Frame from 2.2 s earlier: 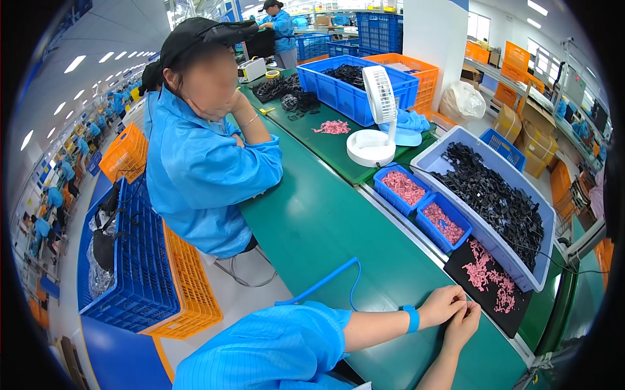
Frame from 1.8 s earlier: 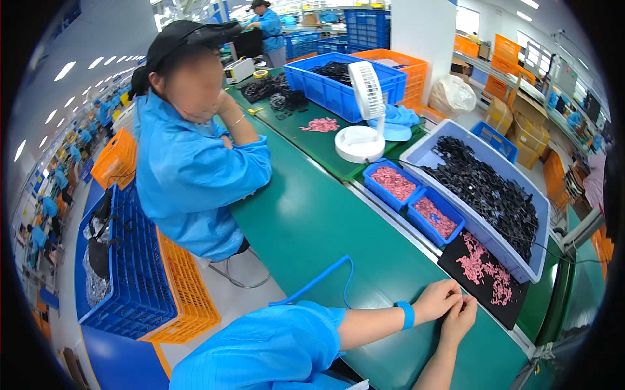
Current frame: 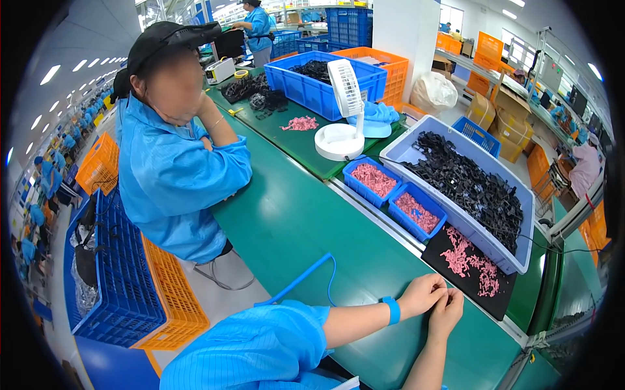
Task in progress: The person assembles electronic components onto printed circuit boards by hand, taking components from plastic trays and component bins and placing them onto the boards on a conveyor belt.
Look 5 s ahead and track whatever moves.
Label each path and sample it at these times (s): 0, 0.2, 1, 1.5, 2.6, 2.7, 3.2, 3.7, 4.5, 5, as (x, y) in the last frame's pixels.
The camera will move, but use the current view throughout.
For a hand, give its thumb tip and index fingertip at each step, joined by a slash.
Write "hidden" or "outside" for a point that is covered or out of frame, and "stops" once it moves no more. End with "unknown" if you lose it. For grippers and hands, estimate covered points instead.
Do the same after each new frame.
left hand: (443, 289)/(441, 290) (443, 288)/(441, 289) (443, 289)/(441, 290) (442, 289)/(441, 289) (441, 294)/(439, 294) (442, 299)/(439, 298) (450, 277)/(448, 278) (439, 285)/(438, 285) (439, 291)/(436, 291) (439, 293)/(436, 294)

